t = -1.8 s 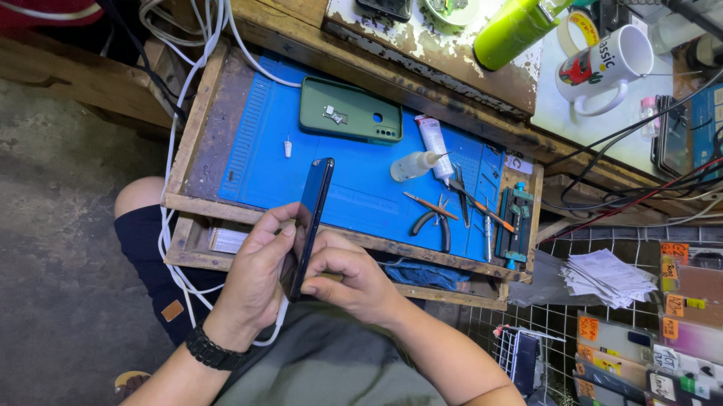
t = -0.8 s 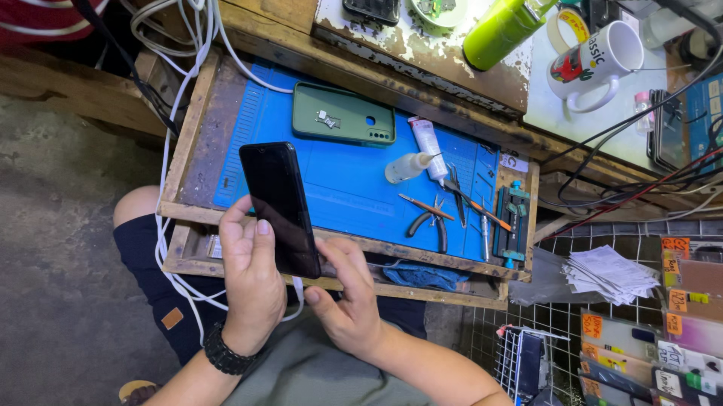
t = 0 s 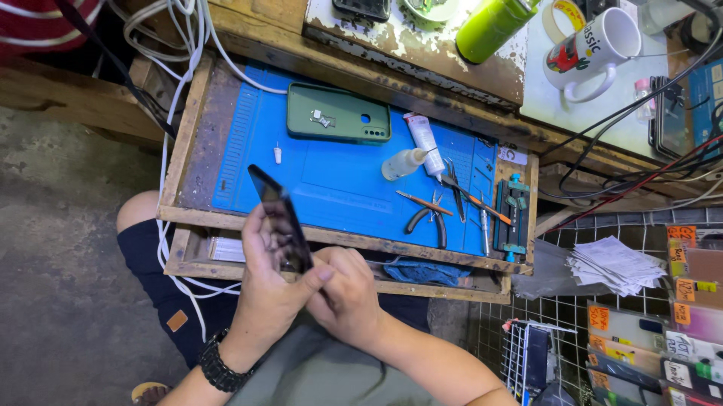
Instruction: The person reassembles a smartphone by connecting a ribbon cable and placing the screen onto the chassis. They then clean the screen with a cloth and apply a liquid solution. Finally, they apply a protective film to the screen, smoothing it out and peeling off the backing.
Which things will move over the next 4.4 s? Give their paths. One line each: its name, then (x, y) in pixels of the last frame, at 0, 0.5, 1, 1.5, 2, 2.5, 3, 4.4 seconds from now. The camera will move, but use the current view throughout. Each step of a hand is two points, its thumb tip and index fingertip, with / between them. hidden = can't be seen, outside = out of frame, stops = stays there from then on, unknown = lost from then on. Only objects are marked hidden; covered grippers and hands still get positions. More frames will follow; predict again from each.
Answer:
black smartphone: (282, 223) (280, 218) (324, 225) (341, 215) (339, 214) (340, 213) (340, 213) (360, 237)
left hand: (322, 266)/(267, 204) (293, 278)/(290, 211) (305, 259)/(282, 212) (298, 263)/(292, 271) (298, 258)/(289, 266) (301, 257)/(292, 264) (301, 257)/(292, 262) (309, 264)/(315, 244)
right hand: (303, 284)/(306, 264) (325, 280)/(323, 252) (356, 220)/(350, 192) (377, 209)/(370, 183) (374, 209)/(369, 185) (377, 207)/(370, 185) (378, 207)/(370, 184) (408, 227)/(407, 192)

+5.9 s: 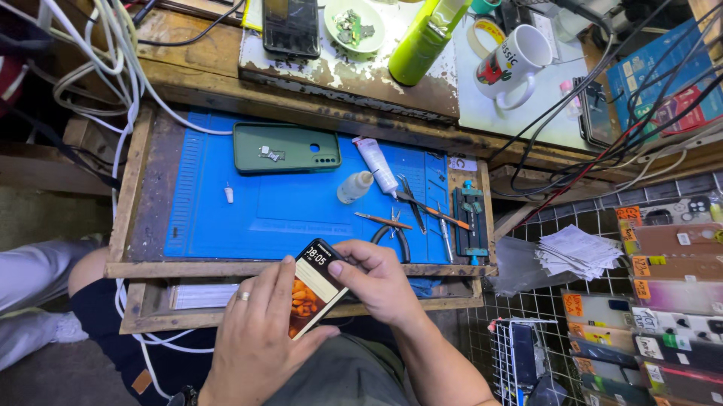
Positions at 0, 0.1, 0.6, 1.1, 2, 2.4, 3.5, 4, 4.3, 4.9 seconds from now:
black smartphone: (310, 289) (307, 290) (278, 288) (250, 282) (261, 282) (283, 284) (290, 328) (286, 332) (283, 334) (288, 338)
lime green tape dispenser: (427, 38) (427, 38) (427, 38) (443, 33) (431, 63) stops
left hand: (328, 323)/(285, 256) (328, 325)/(285, 257) (274, 323)/(276, 255) (251, 318)/(251, 253) (263, 318)/(261, 256) (288, 321)/(267, 245) (260, 368)/(309, 294) (258, 369)/(306, 303) (253, 372)/(302, 308) (259, 381)/(305, 308)
right hand: (333, 264)/(322, 256) (331, 273)/(320, 261) (460, 66)/(455, 63) (444, 63)/(450, 54) (465, 75)/(461, 75) (476, 137)/(468, 132) (342, 316)/(358, 301) (340, 322)/(352, 300) (337, 321)/(348, 298) (345, 333)/(348, 299)

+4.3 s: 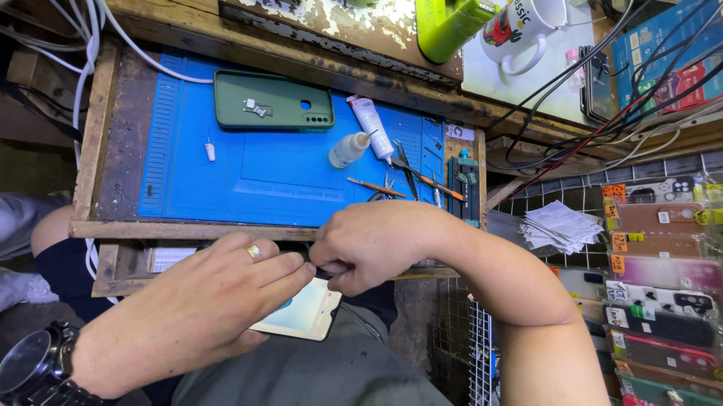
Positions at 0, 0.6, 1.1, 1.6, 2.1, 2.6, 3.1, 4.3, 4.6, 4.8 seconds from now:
black smartphone: (285, 304) (290, 308) (317, 345) (312, 327) (309, 313) (302, 287) (324, 320) (282, 255) stops
left hand: (253, 342)/(306, 279) (258, 350)/(309, 279) (285, 363)/(321, 320) (286, 350)/(321, 297) (294, 353)/(329, 312) (289, 316)/(314, 268) (317, 330)/(329, 294) (289, 258)/(281, 238) (289, 251)/(282, 233) (287, 254)/(286, 230)
right hand: (340, 292)/(352, 269) (349, 305)/(354, 271) (358, 320)/(378, 323) (360, 292)/(353, 308) (350, 307)/(336, 306) (342, 292)/(340, 280) (348, 278)/(339, 270) outside (498, 14)/(496, 7) (483, 18)/(481, 24)

